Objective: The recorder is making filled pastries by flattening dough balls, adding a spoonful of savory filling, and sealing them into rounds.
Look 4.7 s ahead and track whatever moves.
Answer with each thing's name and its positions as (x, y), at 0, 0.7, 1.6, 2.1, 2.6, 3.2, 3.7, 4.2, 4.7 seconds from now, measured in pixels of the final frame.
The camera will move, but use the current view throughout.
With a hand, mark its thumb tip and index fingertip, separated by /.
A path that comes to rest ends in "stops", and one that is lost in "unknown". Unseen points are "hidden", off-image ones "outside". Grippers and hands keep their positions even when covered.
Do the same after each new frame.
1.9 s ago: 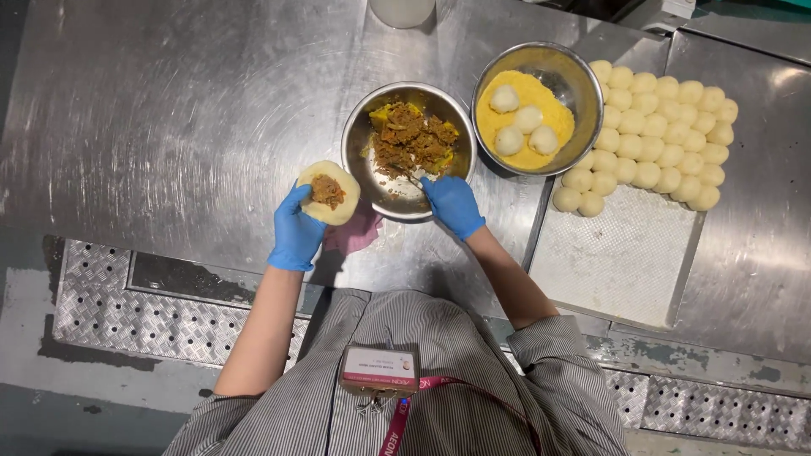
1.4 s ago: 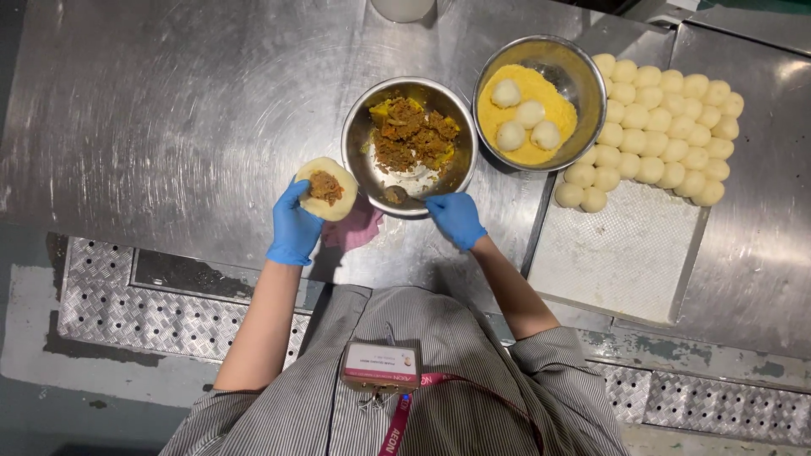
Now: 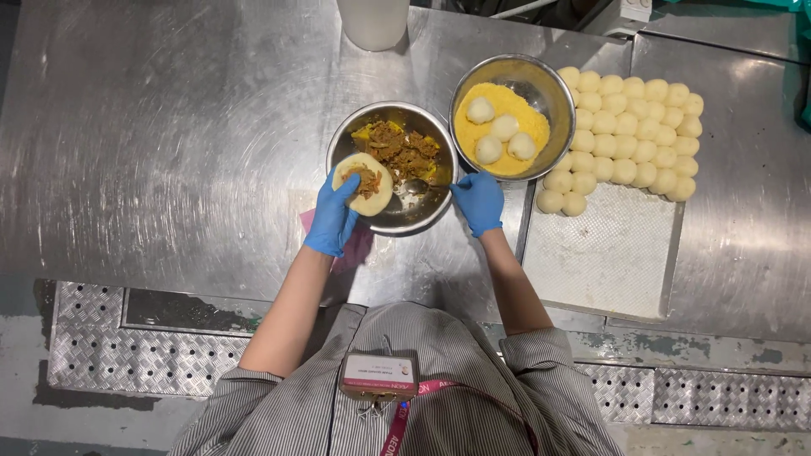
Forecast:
metal spoon: (431, 186) (477, 201) stops
dough round with filling: (364, 184) (426, 218) (453, 230) (448, 234) (442, 244) (441, 245) (448, 232) (454, 226) (461, 231)
left hand: (356, 178)/(356, 161) (419, 212)/(425, 186) (448, 231)/(462, 198) (438, 236)/(451, 190) (441, 226)/(449, 212) (441, 235)/(449, 234) (440, 225)/(447, 215) (444, 221)/(445, 213) (455, 232)/(459, 218)
right hand: (448, 187)/(458, 191) (456, 230)/(464, 217) (468, 232)/(470, 214) (456, 240)/(458, 225) (457, 251)/(456, 239) (450, 252)/(448, 241) (452, 246)/(448, 231) (466, 238)/(484, 208) (464, 236)/(467, 226)

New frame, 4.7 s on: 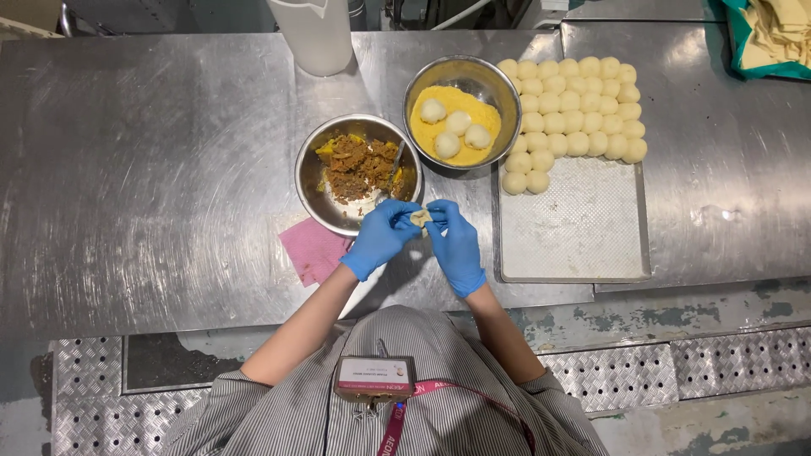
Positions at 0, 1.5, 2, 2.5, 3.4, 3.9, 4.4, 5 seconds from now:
dough round with filling: (419, 219) (404, 238) (410, 225) (412, 211) (412, 197) (409, 198) (411, 203) (417, 219)
left hand: (415, 222)/(417, 208) (417, 205)/(436, 225) (400, 184)/(420, 196) (407, 190)/(415, 181) (389, 182)/(418, 177) (404, 189)/(419, 168) (399, 190)/(409, 170) (395, 178)/(436, 168)
right hand: (423, 223)/(423, 212) (411, 246)/(403, 226) (418, 225)/(408, 205) (420, 211)/(421, 198) (414, 236)/(421, 195) (435, 219)/(433, 206) (405, 233)/(405, 214) (409, 221)/(410, 202)

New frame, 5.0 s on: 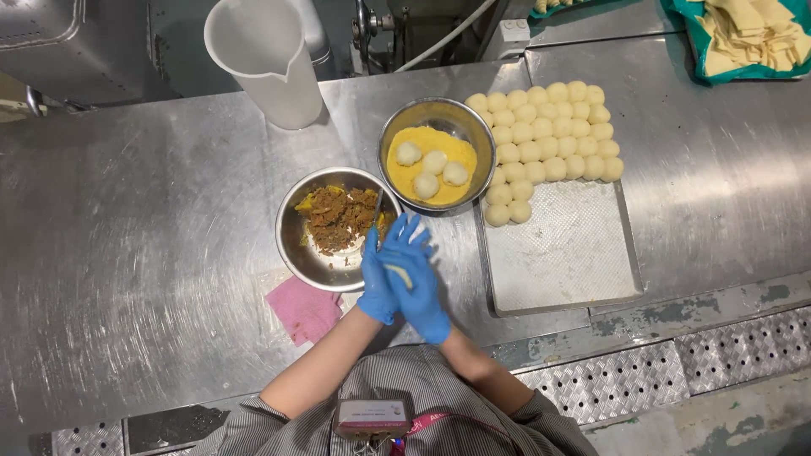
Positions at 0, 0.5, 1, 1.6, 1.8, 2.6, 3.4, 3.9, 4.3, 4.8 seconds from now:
dough round with filling: (399, 271) (402, 175) (410, 169) stops
pale dough piece: (521, 190) (521, 190) (526, 187) (530, 184) (548, 186) (617, 186) (486, 249) (429, 277) (434, 284) (427, 287)
left hand: (374, 232)/(413, 216) (333, 236)/(350, 219) (341, 240)/(350, 247) (359, 249)/(369, 243) (351, 251)/(362, 244) (398, 255)/(407, 244) (420, 295)/(423, 275) (426, 293)/(432, 269) (428, 285)/(438, 255) (420, 298)/(429, 261)
right hand: (390, 276)/(389, 257) (398, 176)/(397, 158) (517, 176)/(532, 166) (516, 182)/(530, 185) (551, 181)/(565, 184) (638, 189)/(649, 188) (435, 297)/(435, 280) (436, 295)/(436, 271) (439, 290)/(431, 262) (437, 300)/(429, 264)

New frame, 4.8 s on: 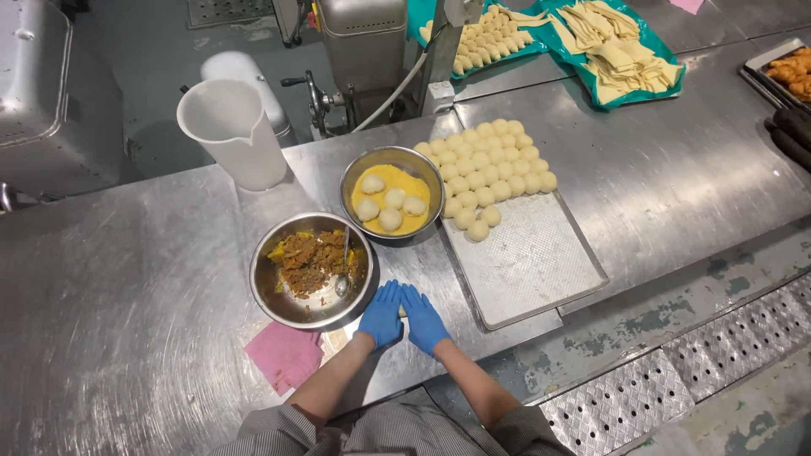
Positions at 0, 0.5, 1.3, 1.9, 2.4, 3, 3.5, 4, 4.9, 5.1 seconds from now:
pale dough piece: (402, 310) (403, 308) (400, 291) (399, 292) (397, 300) (389, 306) (395, 310) (413, 327) (394, 298) (394, 291)
left hand: (396, 322)/(400, 285) (394, 342)/(398, 306) (397, 310)/(395, 282) (394, 319)/(393, 289) (399, 349)/(389, 319) (382, 344)/(387, 342) (391, 300)/(392, 290) (406, 334)/(407, 324) (380, 288)/(389, 275) (370, 284)/(378, 274)
right hand: (414, 323)/(400, 288) (411, 344)/(402, 309) (399, 306)/(403, 281) (398, 318)/(403, 287) (405, 346)/(409, 322) (377, 322)/(380, 285) (398, 318)/(396, 287) (411, 330)/(409, 315) (399, 275)/(397, 272) (412, 272)/(410, 267)

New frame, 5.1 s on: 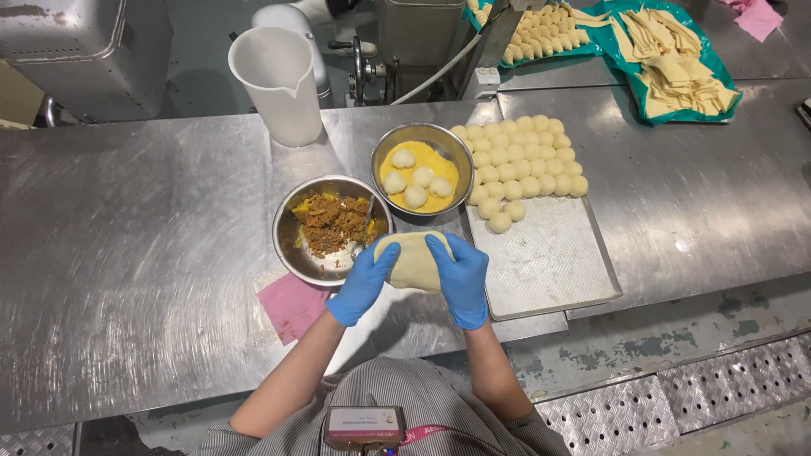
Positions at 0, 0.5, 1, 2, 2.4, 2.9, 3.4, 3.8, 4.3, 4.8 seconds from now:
metal spoon: (365, 228) (365, 228) (365, 228) (366, 241) (350, 236) (337, 234) (336, 243) (332, 259) (332, 240) (330, 222)
pale dough piece: (413, 260) (412, 280) (408, 270) (284, 302) (294, 296) (300, 293) (298, 290) (297, 288) (289, 270) (268, 259)
left hand: (391, 249)/(399, 242) (410, 286)/(424, 271) (404, 275)/(414, 258) (274, 309)/(282, 289) (281, 296)/(292, 285) (289, 292)/(301, 281) (284, 289)/(299, 279) (282, 288)/(297, 277) (265, 267)/(285, 256) (239, 260)/(265, 242)
right hand: (436, 243)/(435, 239) (412, 258)/(414, 231) (418, 238)/(421, 238) (371, 212)/(365, 208) (359, 238)/(358, 236) (352, 237)/(335, 229) (344, 244)/(342, 241) (341, 257)/(338, 255) (346, 248)/(339, 245) (345, 232)/(340, 222)

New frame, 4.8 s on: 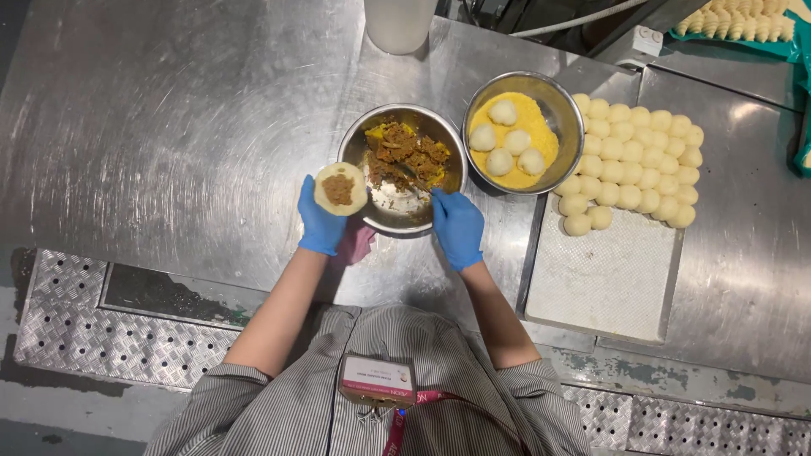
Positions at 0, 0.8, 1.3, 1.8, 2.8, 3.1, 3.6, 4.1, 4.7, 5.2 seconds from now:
metal spoon: (419, 180) (397, 217) (391, 184) (438, 200) (460, 192) stops
pale dough piece: (340, 189) (333, 216) (374, 176) (363, 183) (408, 204) (420, 208) (427, 224) (419, 230) (432, 226) (429, 231)
left hand: (312, 180)/(342, 169) (308, 201)/(336, 194) (339, 158)/(375, 149) (359, 179)/(366, 163) (412, 205)/(408, 174) (419, 205)/(417, 175) (432, 218)/(440, 179) (427, 217)/(423, 186) (420, 223)/(436, 207) (424, 223)/(431, 217)
right hand: (434, 200)/(432, 187) (415, 223)/(411, 222) (410, 217)/(406, 196) (451, 200)/(455, 201) (435, 217)/(440, 207) (444, 210)/(447, 187) (443, 220)/(441, 201) (435, 230)/(430, 216) (452, 230)/(458, 206) (440, 240)/(439, 229)

